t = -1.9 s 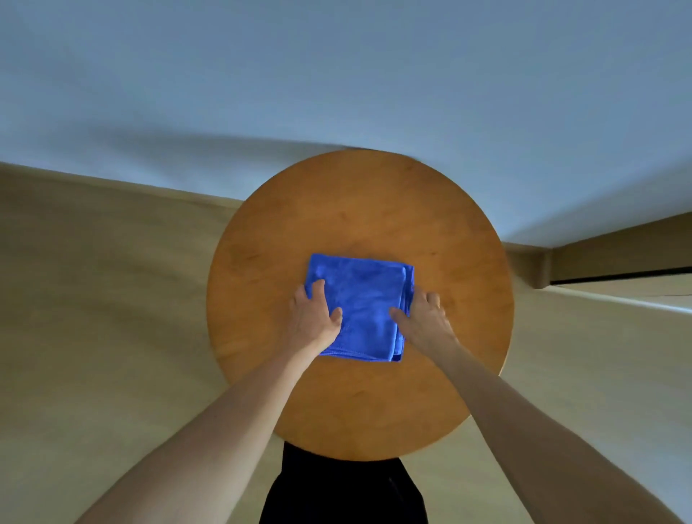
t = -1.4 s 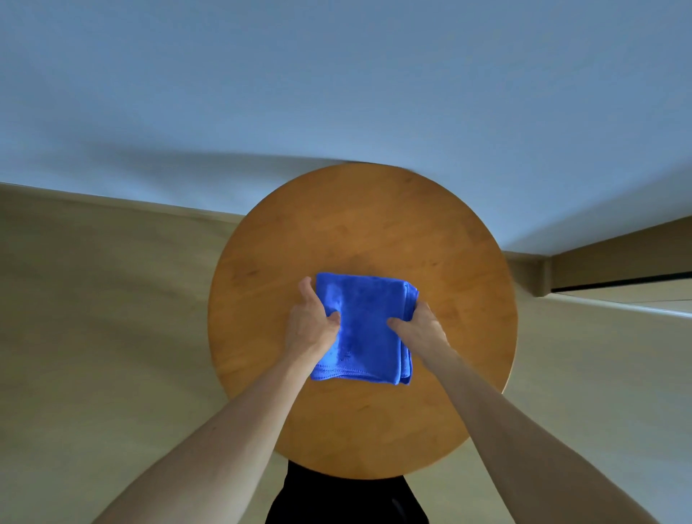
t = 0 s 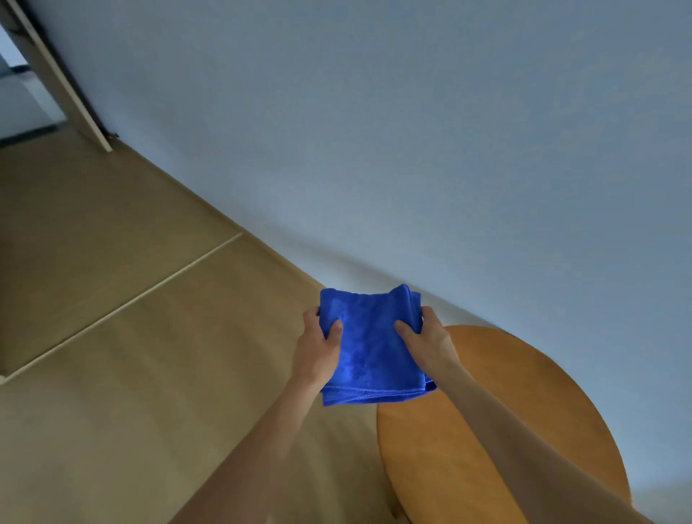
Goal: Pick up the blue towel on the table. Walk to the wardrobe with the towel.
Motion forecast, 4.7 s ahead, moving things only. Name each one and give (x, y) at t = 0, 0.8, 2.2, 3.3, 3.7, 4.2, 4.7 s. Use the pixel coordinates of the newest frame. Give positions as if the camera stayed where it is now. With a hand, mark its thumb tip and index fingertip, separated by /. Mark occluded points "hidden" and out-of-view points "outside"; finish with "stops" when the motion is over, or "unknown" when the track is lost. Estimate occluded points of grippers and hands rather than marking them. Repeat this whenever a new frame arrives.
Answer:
blue towel: (373, 346) (134, 324) (95, 195) (44, 149) (52, 139) (17, 127) outside
left hand: (335, 320)/(326, 310) (88, 319)/(62, 310) (61, 190)/(43, 190) (11, 143)/outside (23, 134)/(5, 136) outside outside
right hand: (399, 320)/(407, 320) (141, 291)/(146, 283) (94, 166)/(96, 160) (43, 128)/(49, 128) (52, 119)/(54, 120) (14, 107)/(18, 109) outside

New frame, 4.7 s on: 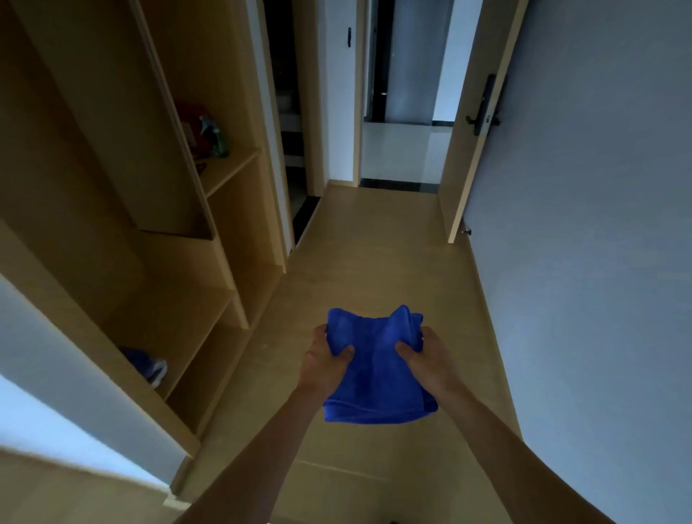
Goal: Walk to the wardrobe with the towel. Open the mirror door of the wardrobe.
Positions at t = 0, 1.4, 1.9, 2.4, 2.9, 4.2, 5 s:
blue towel: (377, 366) (306, 227) (284, 205) (252, 195) (232, 186) (182, 126) (173, 107)
wardrobe mirror door: (130, 130) (130, 130) (130, 130) (130, 130) (130, 130) (94, 82) (93, 69)
left hand: (350, 343)/(330, 324) (286, 221)/(273, 220) (264, 202)/(248, 204) (229, 194)/(212, 196) (208, 178)/(190, 179) (163, 100)/(156, 98) (155, 74)/(151, 78)
right hand: (399, 342)/(402, 341) (313, 211)/(316, 212) (285, 189)/(285, 189) (253, 179)/(251, 178) (231, 168)/(228, 166) (180, 110)/(166, 102) (155, 76)/(148, 79)

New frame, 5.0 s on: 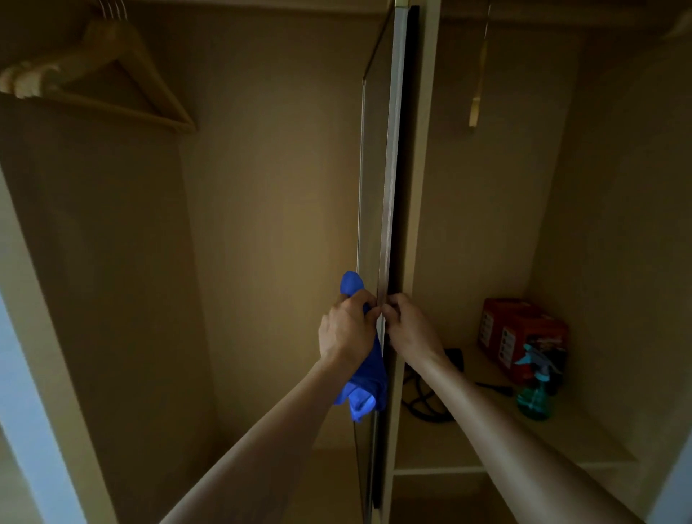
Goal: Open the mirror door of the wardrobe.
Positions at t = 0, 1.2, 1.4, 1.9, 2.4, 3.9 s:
blue towel: (365, 357) (387, 425) (393, 443) (411, 486) (433, 517) (500, 479)
wardrobe mirror door: (379, 259) (386, 296) (388, 299) (391, 305) (394, 315) (397, 291)
left hand: (376, 303)/(373, 304) (400, 359)/(396, 361) (404, 369)/(401, 369) (419, 399)/(414, 397) (437, 417)/(429, 417) (502, 385)/(497, 364)
right hand: (384, 302)/(381, 300) (406, 351)/(400, 347) (411, 361)/(407, 362) (425, 386)/(419, 387) (441, 404)/(433, 401) (531, 357)/(522, 372)

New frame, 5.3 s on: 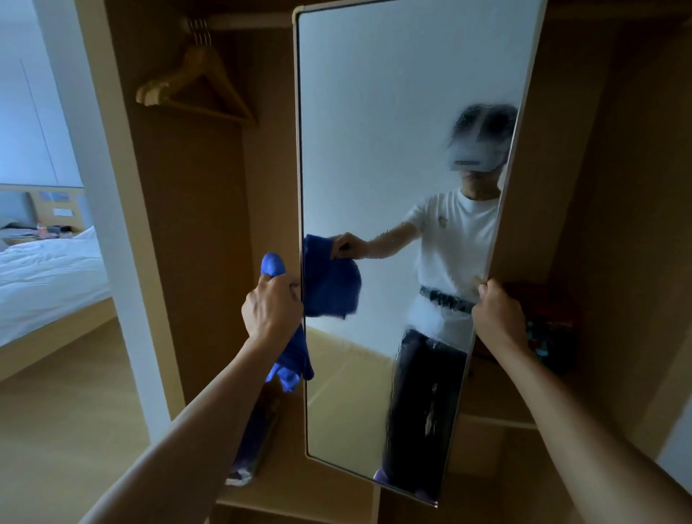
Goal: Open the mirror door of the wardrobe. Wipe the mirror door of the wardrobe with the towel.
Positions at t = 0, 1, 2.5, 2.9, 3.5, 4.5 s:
blue towel: (285, 337) (290, 319) (302, 306) (295, 309) (332, 307) (345, 335)
wardrobe mirror door: (398, 248) (391, 240) (393, 228) (394, 222) stops
left hand: (286, 286)/(295, 278) (294, 263)/(295, 272) (301, 264)/(303, 270) (300, 269)/(305, 263) (320, 268)/(325, 260) (318, 278)/(338, 289)
right hand: (485, 290)/(481, 301) (483, 279)/(479, 292) (473, 267)/(468, 281) (445, 285)/(462, 280) (359, 279)/(346, 285) (369, 287)/(365, 287)

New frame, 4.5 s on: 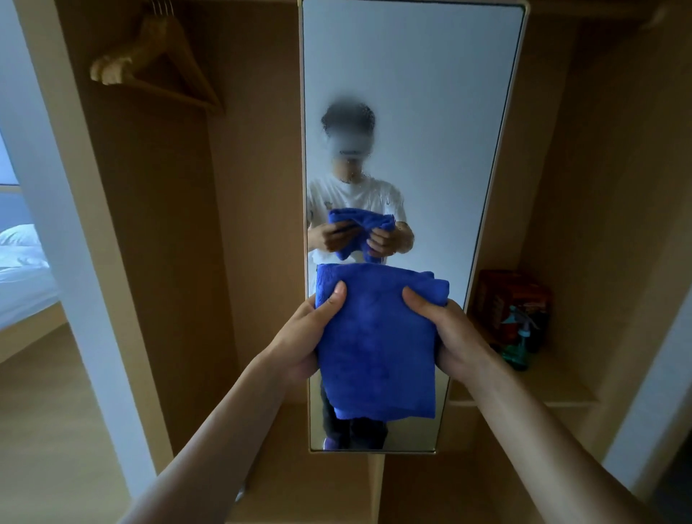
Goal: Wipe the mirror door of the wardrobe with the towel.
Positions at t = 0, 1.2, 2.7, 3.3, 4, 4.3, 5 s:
blue towel: (378, 340) (423, 271) (382, 122) (376, 70) (347, 20) (343, 34) (354, 14)
left hand: (347, 282)/(365, 292) (425, 257)/(411, 241) (352, 114)/(340, 89) (341, 101)/(307, 43) (320, 82)/(302, 49) (315, 89)/(308, 51) (291, 60)/(306, 55)
right hand: (402, 288)/(390, 287) (423, 243)/(419, 231) (373, 111)/(389, 102) (373, 77)/(358, 41) (338, 25)/outside (313, 55)/(328, 15) (343, 14)/outside

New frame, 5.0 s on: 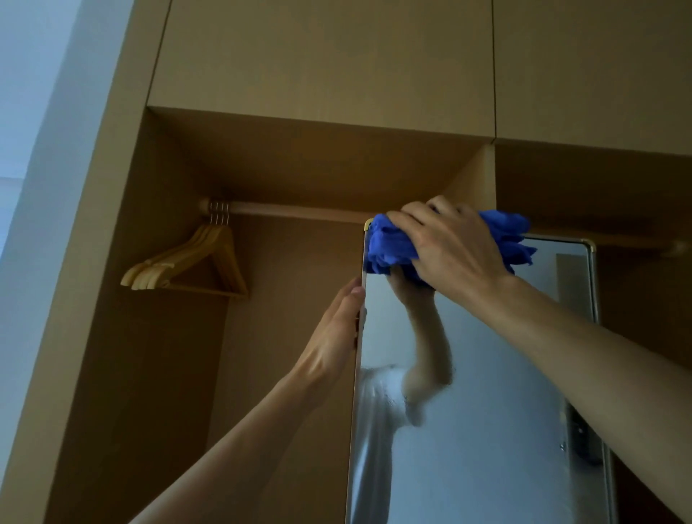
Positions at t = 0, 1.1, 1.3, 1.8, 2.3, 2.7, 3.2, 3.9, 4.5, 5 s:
blue towel: (427, 243) (478, 281) (489, 300) (511, 253) (534, 308) (555, 256) (573, 304) (604, 298) (606, 287) (571, 290)
left hand: (362, 284)/(370, 274) (395, 320)/(358, 280) (400, 317)/(360, 280) (409, 286)/(363, 254) (414, 302)/(362, 267) (418, 297)/(362, 262) (421, 309)/(360, 280) (424, 317)/(363, 286) (410, 307)/(353, 278) (413, 302)/(353, 271)
right hand: (416, 242)/(398, 217) (444, 291)/(430, 264) (454, 312)/(437, 282) (482, 252)/(462, 222) (490, 320)/(477, 291) (528, 257)/(502, 225) (530, 321)/(516, 289) (571, 306)/(552, 272) (601, 258)/(622, 250) (573, 262)/(588, 252)

